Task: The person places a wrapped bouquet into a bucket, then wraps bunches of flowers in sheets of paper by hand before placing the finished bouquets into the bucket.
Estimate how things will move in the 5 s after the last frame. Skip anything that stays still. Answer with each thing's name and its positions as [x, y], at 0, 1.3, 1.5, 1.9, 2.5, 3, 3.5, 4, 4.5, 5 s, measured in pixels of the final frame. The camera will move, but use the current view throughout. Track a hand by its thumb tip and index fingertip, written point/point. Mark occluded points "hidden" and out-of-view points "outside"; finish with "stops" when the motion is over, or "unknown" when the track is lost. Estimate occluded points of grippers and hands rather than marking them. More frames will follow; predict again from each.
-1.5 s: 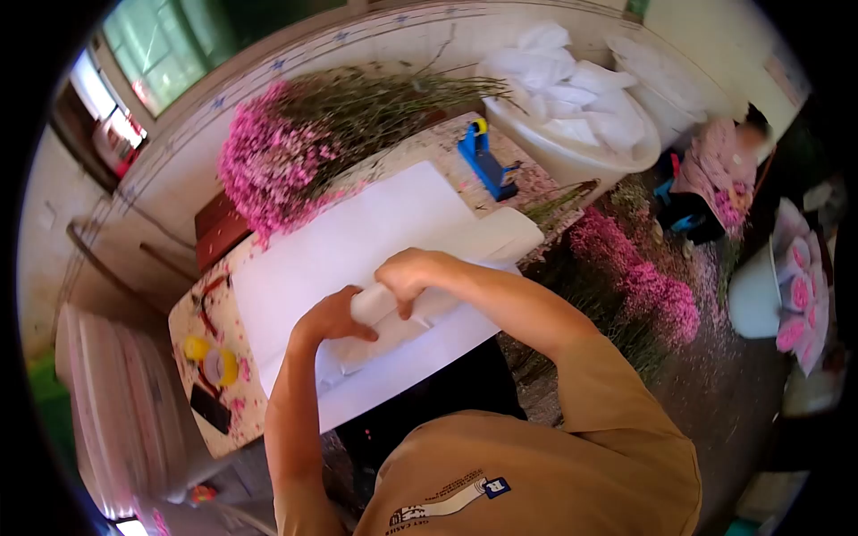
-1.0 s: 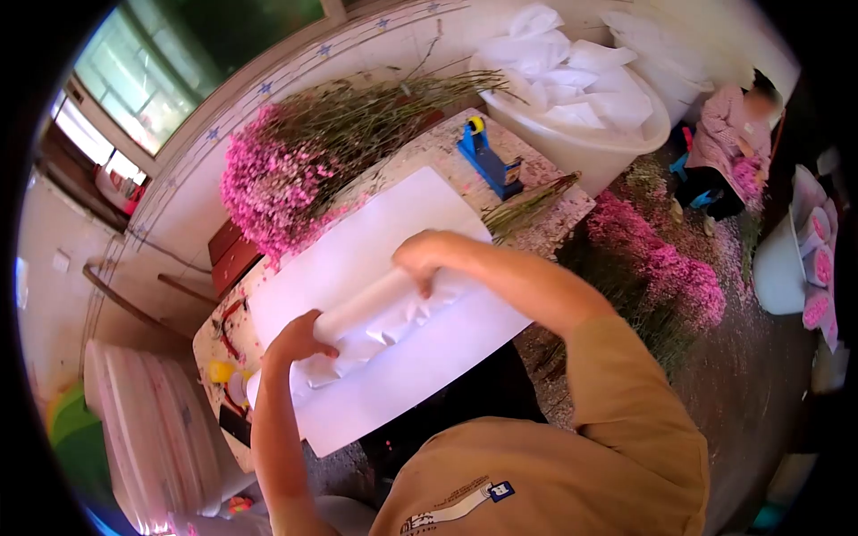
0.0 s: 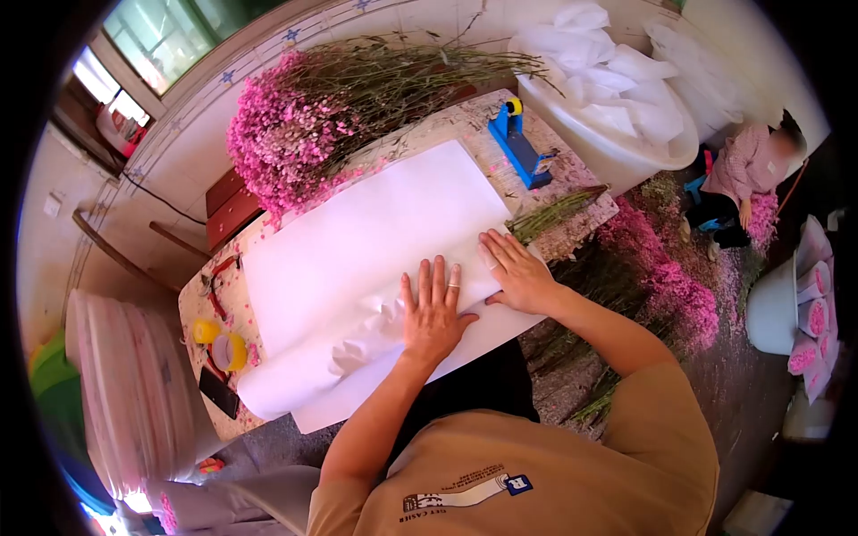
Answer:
pink bouquet wrapped in white paper: [399, 319] [408, 293] [421, 273] [438, 230] [478, 208] [454, 232] [431, 260] [395, 290] [370, 298] [496, 352]
left hand: [477, 314]/[457, 265] [476, 278]/[462, 236] [513, 263]/[511, 240] [526, 230]/[523, 211] [543, 217]/[544, 210] [541, 232]/[547, 207] [545, 237]/[543, 204] [536, 316]/[535, 269] [325, 325]/[333, 310] [492, 426]/[437, 327]
right hand: [492, 289]/[486, 242] [505, 261]/[499, 248] [538, 261]/[533, 240] [542, 138]/[549, 147] [560, 195]/[556, 195] [569, 176]/[568, 175] [557, 195]/[565, 169] [548, 305]/[533, 258] [409, 317]/[377, 262] [499, 402]/[528, 319]

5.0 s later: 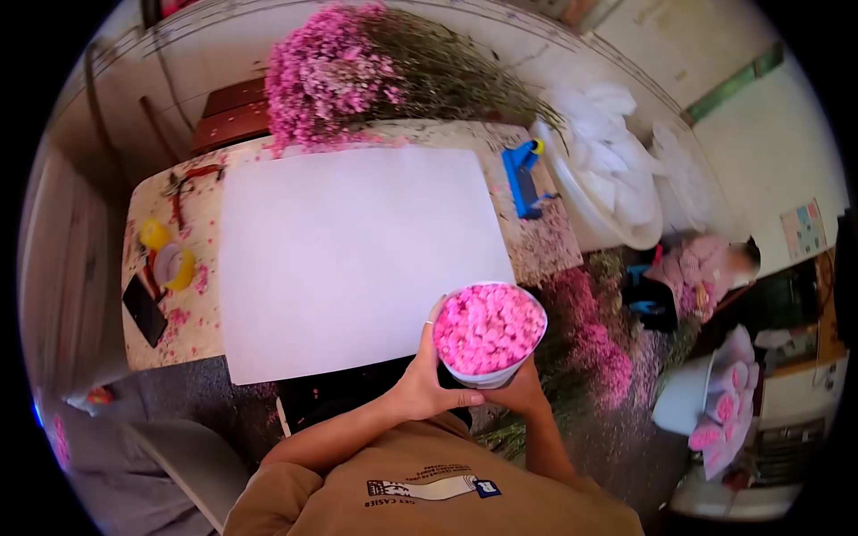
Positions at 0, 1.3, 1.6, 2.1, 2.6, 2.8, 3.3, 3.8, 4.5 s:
pink bouquet wrapped in white paper: [489, 338] [453, 357] [449, 357] [442, 359] [447, 359] [445, 359] [454, 363] [458, 367] [438, 314]
left hand: [488, 401]/[447, 300] [412, 370]/[417, 363] [384, 345]/[377, 336] [406, 380]/[401, 375] [426, 358]/[432, 343] [415, 359]/[418, 356] [449, 363]/[453, 352] [441, 361]/[453, 354] [462, 402]/[429, 312]
right hand: [471, 389]/[511, 320] [451, 389]/[483, 325] [453, 389]/[489, 321] [447, 391]/[479, 324] [447, 388]/[472, 326] [448, 391]/[471, 326] [441, 389]/[464, 326] [439, 391]/[463, 328] [451, 353]/[436, 262]

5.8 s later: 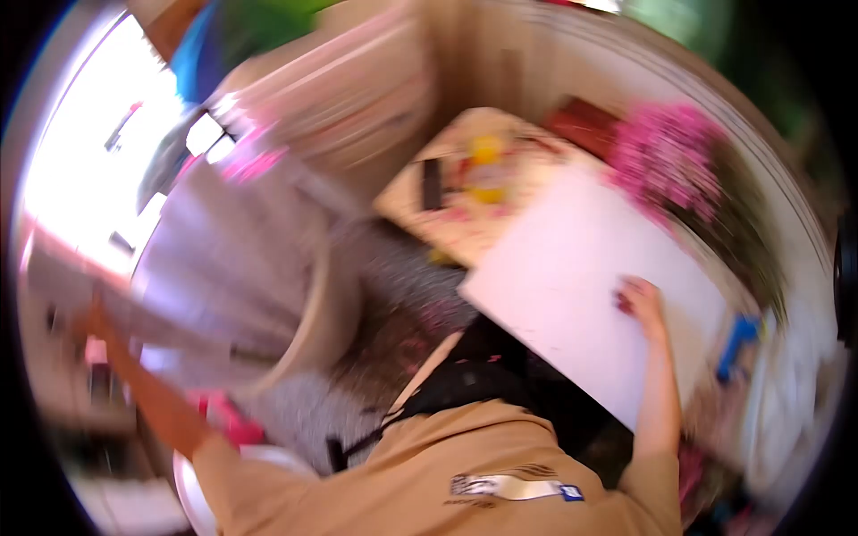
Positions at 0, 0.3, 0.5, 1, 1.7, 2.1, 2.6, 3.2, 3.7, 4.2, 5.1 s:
bunch of pink flowers with green stems: hidden hidden hidden outside [604, 535] outside outside hidden [639, 293] [646, 282] [602, 269]
left hand: [92, 289]/[78, 314] [306, 202]/[296, 197] [556, 247]/[559, 244] [689, 365]/[683, 363] [689, 351]/[681, 349] [688, 360]/[681, 360] [613, 376]/[640, 360] [572, 356]/[606, 352] [558, 376]/[583, 351] [550, 296]/[554, 289] [518, 336]/[523, 337]
right hand: [624, 286]/[622, 278] [623, 334]/[616, 326] [617, 415]/[604, 413] [547, 489]/[537, 496] [563, 517]/[546, 524] outside/[586, 535] unknown

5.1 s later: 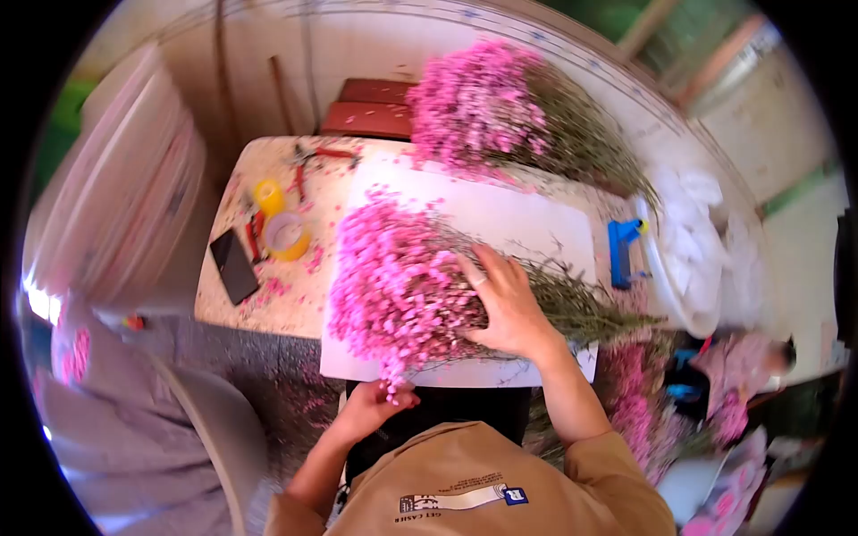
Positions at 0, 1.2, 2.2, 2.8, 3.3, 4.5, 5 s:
bunch of pink flowers with green stems: [463, 292] [527, 294] [469, 287] [470, 271] [508, 227] [473, 285] [479, 281]
left hand: [410, 399]/[414, 392] [587, 333]/[594, 330] [587, 335]/[592, 322] [448, 385]/[451, 377] [445, 383]/[449, 370] [393, 250]/[396, 247] [257, 360]/[246, 353]
right hand: [466, 330]/[463, 255] [637, 331]/[629, 335] [623, 327]/[634, 313] [516, 334]/[524, 262] [595, 277]/[577, 243] [479, 266]/[484, 240] [483, 278]/[493, 248]

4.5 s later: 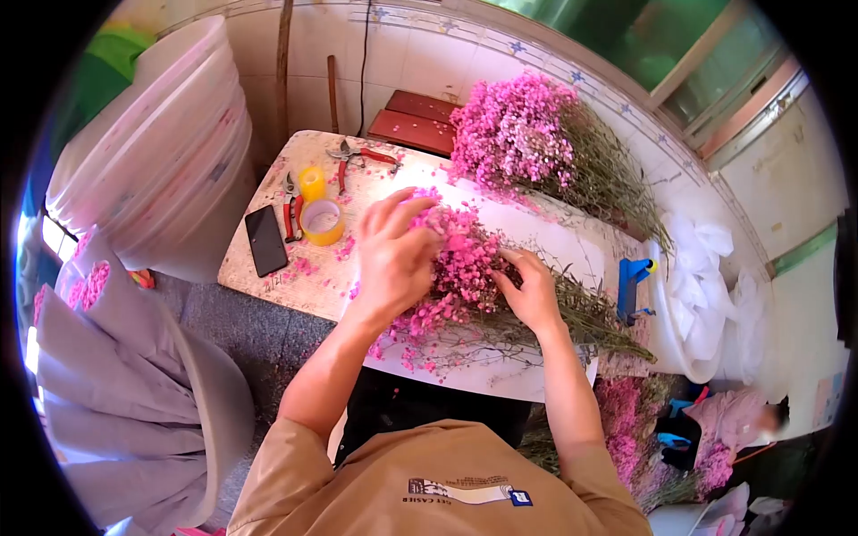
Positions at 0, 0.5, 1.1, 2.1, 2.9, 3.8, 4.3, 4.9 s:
bunch of pink flowers with green stems: [489, 292] [494, 292] [530, 298] [538, 295] [540, 295] [527, 299] [490, 295] [446, 306]
left hand: [429, 242]/[432, 239] [274, 328]/[265, 319] [509, 322]/[520, 311] [628, 330]/[624, 330] [613, 329]/[610, 328] [605, 345]/[610, 338] [451, 401]/[452, 394] [402, 319]/[413, 302]
right hand: [498, 274]/[505, 251] [500, 284]/[513, 258] [627, 349]/[623, 346] [610, 349]/[627, 337] [636, 367]/[637, 367] [629, 355]/[620, 362] [641, 283]/[626, 276] [397, 264]/[403, 249]

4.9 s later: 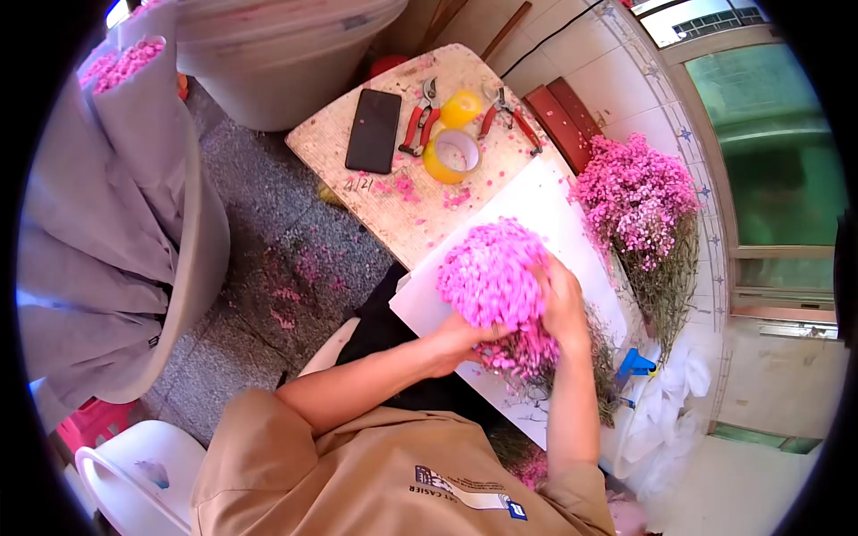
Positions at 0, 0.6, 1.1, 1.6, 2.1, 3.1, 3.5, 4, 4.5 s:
bunch of pink flowers with green stems: [530, 322] [527, 320] [599, 327] [595, 350] [641, 408] [630, 404] [629, 399] [625, 396] [629, 412]
left hand: [513, 325]/[510, 304] [456, 366]/[454, 352] [455, 408]/[471, 393] [489, 426]/[510, 413] [609, 460]/[619, 460] [621, 423]/[620, 421] [620, 429]/[619, 423] [617, 416]/[617, 413] [603, 447]/[606, 444]
right hand: [533, 267]/[534, 249] [513, 306]/[527, 246] [598, 319]/[615, 263] [539, 328]/[602, 265] [606, 427]/[608, 424] [606, 436]/[615, 436] [608, 433]/[604, 432] [609, 434]/[603, 433] [608, 442]/[604, 438]

